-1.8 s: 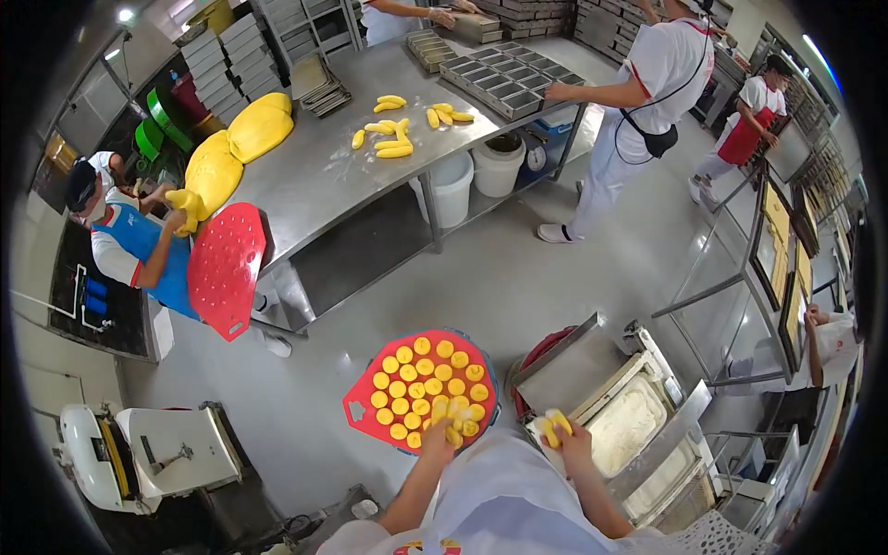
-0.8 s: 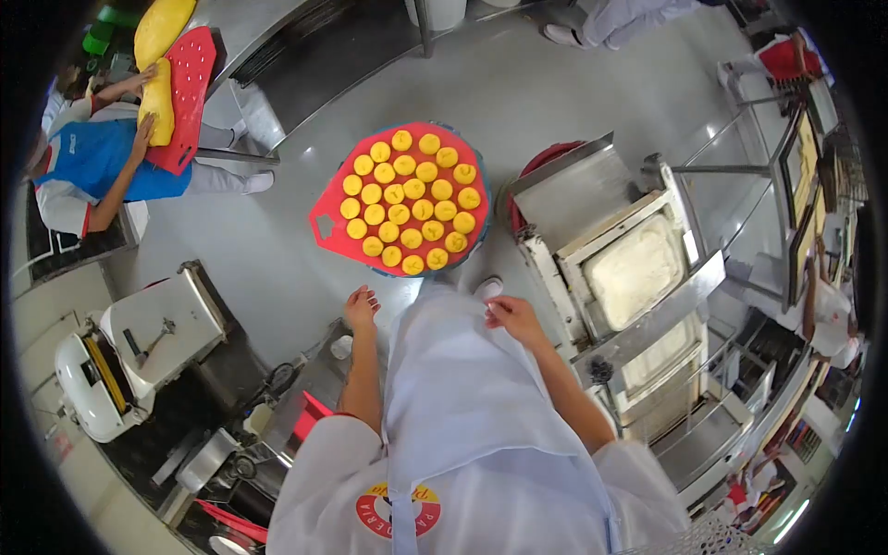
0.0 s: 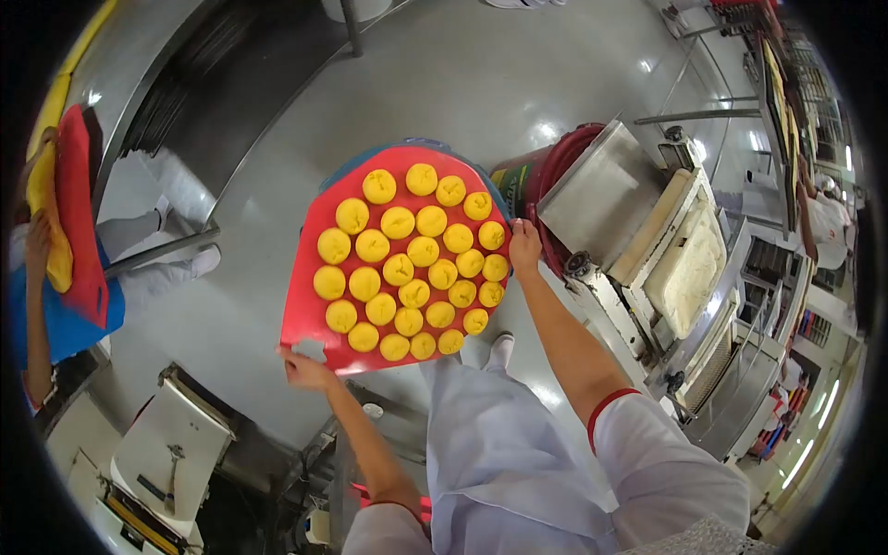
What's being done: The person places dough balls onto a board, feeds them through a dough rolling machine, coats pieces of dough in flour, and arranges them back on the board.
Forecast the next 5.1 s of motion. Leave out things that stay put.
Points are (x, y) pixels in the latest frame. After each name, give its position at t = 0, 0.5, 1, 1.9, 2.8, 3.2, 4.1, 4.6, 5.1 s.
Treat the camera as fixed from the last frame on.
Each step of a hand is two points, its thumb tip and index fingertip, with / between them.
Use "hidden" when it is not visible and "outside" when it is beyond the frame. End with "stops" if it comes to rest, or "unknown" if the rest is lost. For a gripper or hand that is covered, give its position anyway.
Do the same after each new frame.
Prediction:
red plastic board: (400, 264) (408, 289) (555, 337) (719, 381) (711, 381) (720, 388) stops
yellow dough ball: hidden hidden hidden hidden (754, 422) (755, 476) (773, 467) hidden hidden
yellow dough ball: hidden hidden hidden hidden hidden (749, 366) (772, 457) (764, 464) (773, 455)
right hand: (518, 219)/(515, 221) (501, 242)/(494, 237) unknown

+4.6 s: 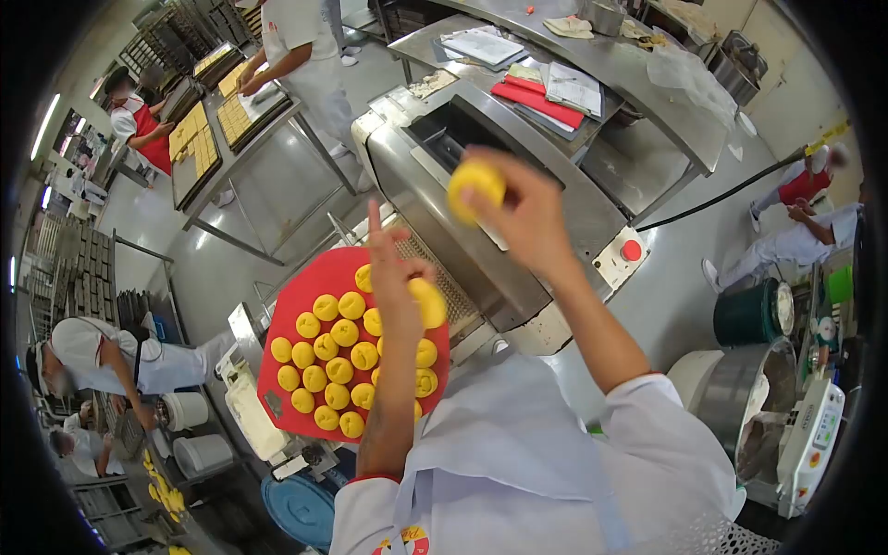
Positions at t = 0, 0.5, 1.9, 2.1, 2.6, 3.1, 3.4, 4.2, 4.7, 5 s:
yellow dough ball: (476, 190) (432, 169) hidden hidden hidden hidden hidden hidden hidden hidden
yellow dough ball: (425, 302) (447, 250) hidden hidden hidden hidden hidden hidden hidden hidden
yellow dough ball: hidden hidden (394, 269) (478, 120) (465, 154) hidden hidden hidden hidden hidden
yellow dough ball: hidden hidden (384, 321) (379, 320) (467, 217) hidden hidden hidden hidden hidden
yellow dough ball: hidden hidden (418, 318) (419, 317) (431, 288) (460, 180) (438, 165) hidden hidden hidden
yellow dough ball: hidden hidden hidden hidden hidden hidden hidden (357, 288) (555, 72) (449, 155)
yellow dough ball: hidden hidden hidden hidden hidden hidden hidden hidden (369, 429) (362, 346)
yellow dough ball: hidden hidden hidden hidden hidden hidden hidden hidden (345, 419) (367, 376)
left hand: (387, 243)/(394, 214) (384, 284)/(394, 258) (407, 317)/(390, 312) (426, 329)/(415, 308) (451, 263)/(427, 232) (396, 258)/(383, 225) (308, 299)/(301, 292) (267, 373)/(270, 374) (379, 434)/(357, 415) (385, 353)/(352, 330)
right hand: (466, 195)/(472, 159) (448, 261)/(442, 225) (387, 270)/(390, 233) (452, 125)/(460, 99) (455, 214)/(451, 185) (458, 200)/(458, 157) (455, 142)/(465, 133) (353, 280)/(358, 270) (536, 75)/(553, 48) (436, 240)/(441, 199)

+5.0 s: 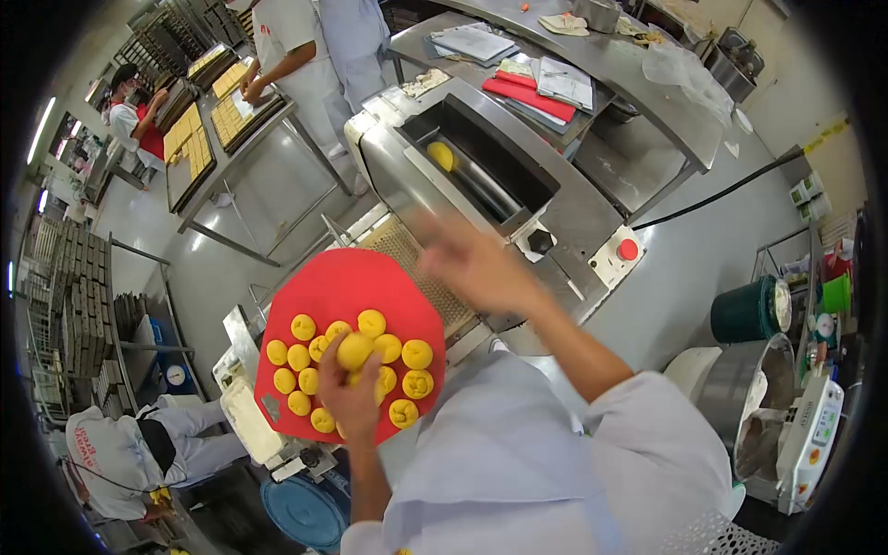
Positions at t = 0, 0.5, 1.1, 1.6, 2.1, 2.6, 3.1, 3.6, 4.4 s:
yellow dough ball: (355, 350) (490, 196) hidden hidden hidden hidden hidden hidden hidden
yellow dough ball: (361, 380) (421, 337) (419, 178) hidden hidden hidden hidden hidden hidden
yellow dough ball: hidden hidden (412, 354) (412, 357) (470, 94) (471, 173) hidden hidden hidden
yellow dough ball: hidden hidden hidden (350, 333) (398, 417) (501, 138) (489, 207) hidden hidden
yellow dough ball: hidden hidden (418, 383) (418, 383) (418, 383) (418, 383) (421, 387) (401, 374) (461, 174)
yellow dough ball: hidden hidden hidden hidden hidden hidden hidden (336, 374) (508, 190)
left hand: (379, 357)/(345, 334) (405, 307)/(402, 285) (357, 332)/(345, 316) (356, 337)/(350, 320) (405, 428)/(384, 407) (425, 390)/(407, 358) (421, 374)/(412, 354) (311, 366)/(324, 354) (432, 338)/(379, 280)
right hand: (428, 242)/(433, 200) (476, 240)/(488, 195) (432, 212)/(441, 199) (411, 360)/(418, 345) (478, 113)/(495, 78) (520, 148)/(516, 131) (428, 392)/(420, 357) (404, 384)/(398, 363) (485, 202)/(492, 166)

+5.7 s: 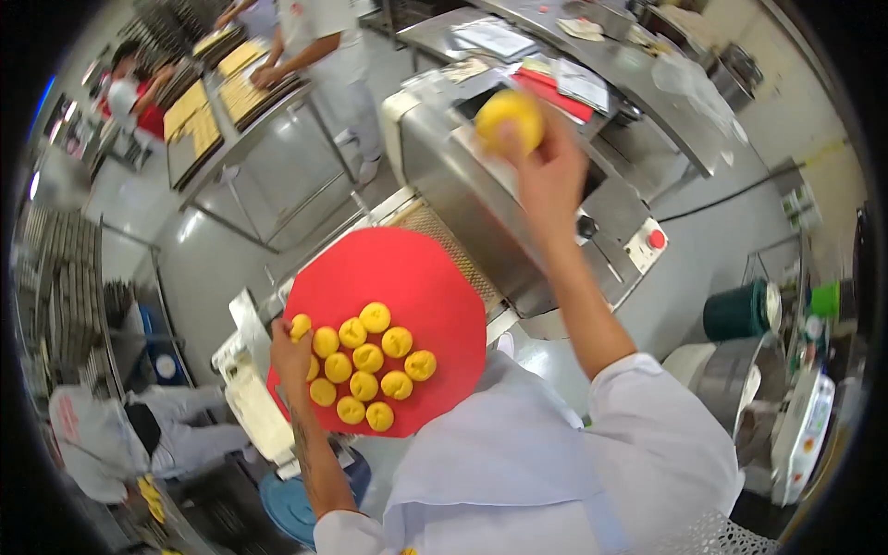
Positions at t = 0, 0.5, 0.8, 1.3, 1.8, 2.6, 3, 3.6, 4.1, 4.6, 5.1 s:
yellow dough ball: (509, 122) (542, 131) hidden hidden hidden hidden hidden hidden hidden hidden hidden
yellow dough ball: (300, 327) (491, 230) (564, 158) hidden hidden hidden hidden hidden hidden hidden hidden
yellow dough ball: (420, 365) (420, 365) (420, 365) (416, 372) (639, 60) (589, 182) hidden hidden hidden hidden hidden
yellow dough ball: hidden hidden hidden (323, 348) (401, 348) (511, 259) (507, 134) hidden hidden hidden hidden
bunch of yellow dough rolls: hidden hidden hidden hidden hidden hidden hidden hidden (247, 433) (251, 415) (249, 418)
left hand: (308, 329)/(289, 326) (470, 260)/(445, 212) (386, 312)/(364, 283) (328, 342)/(318, 329) (411, 345)/(394, 333) (510, 231)/(487, 205) (386, 350)/(377, 333) (301, 489)/(299, 484) (251, 448)/(250, 449) (256, 420)/(253, 423) (248, 419)/(255, 417)
right hand: (496, 137)/(513, 103) (508, 223)/(498, 184) (586, 147)/(587, 131) (415, 377)/(414, 353) (621, 78)/(631, 53) (557, 234)/(555, 188) (548, 113)/(542, 98) (375, 417)/(384, 415) (269, 491)/(265, 479) (259, 433)/(268, 418) (255, 418)/(267, 411)

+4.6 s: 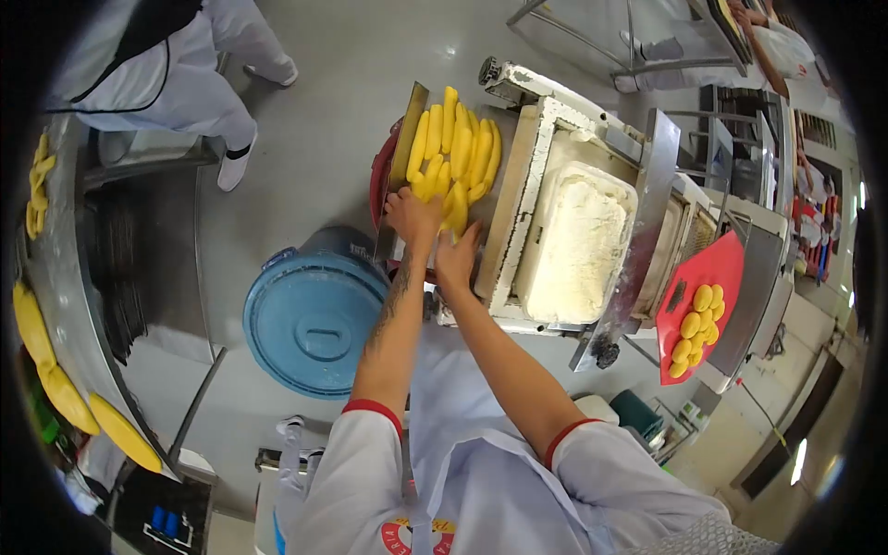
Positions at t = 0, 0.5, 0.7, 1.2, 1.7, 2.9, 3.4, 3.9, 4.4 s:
bunch of yellow dough rolls: (429, 182) (429, 185) (407, 222) (645, 250) (648, 285) (624, 283) (612, 294) (577, 300) (269, 438)
bunch of yellow dough rolls: (455, 208) (457, 196) (459, 218) (703, 295) (646, 291) (673, 273) (644, 276) (582, 276) (456, 426)
left hand: (437, 198)/(408, 191) (440, 191)/(435, 191) (414, 225)/(417, 212) (622, 293)/(626, 256) (632, 297)/(648, 271) (602, 307)/(610, 285) (586, 312)/(593, 297) (560, 305)/(560, 291) (279, 441)/(251, 416)
right hand: (441, 230)/(476, 220) (444, 197)/(460, 200) (446, 231)/(460, 217) (680, 316)/(706, 299) (633, 303)/(635, 285) (660, 298)/(661, 287) (621, 306)/(617, 298) (579, 292)/(574, 284) (487, 432)/(475, 423)

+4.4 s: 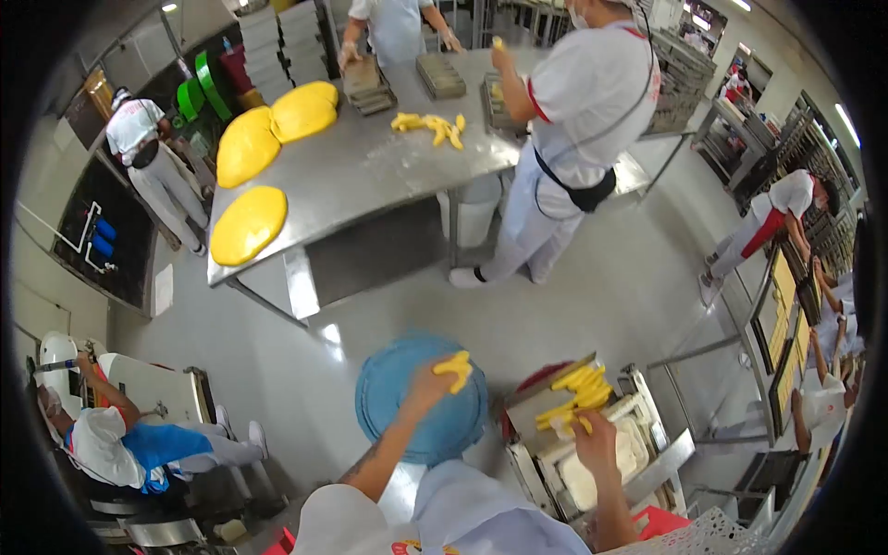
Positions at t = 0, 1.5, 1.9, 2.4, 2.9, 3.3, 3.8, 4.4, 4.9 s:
bunch of yellow dough rolls: hidden hidden (622, 410) (599, 388) (596, 384) (612, 410) (632, 481) (606, 498) (639, 467)
bunch of yellow dough rolls: hidden hidden (557, 415) (557, 415) (557, 415) (557, 415) (573, 382) (590, 384) (633, 450)
right hand: (578, 426)/(581, 416) (621, 502)/(635, 491) (586, 486)/(591, 474) (597, 402)/(605, 403) (586, 401)/(590, 403) (615, 411)/(619, 412) (643, 480)/(638, 480) (608, 499)/(611, 501) (615, 492)/(620, 486)

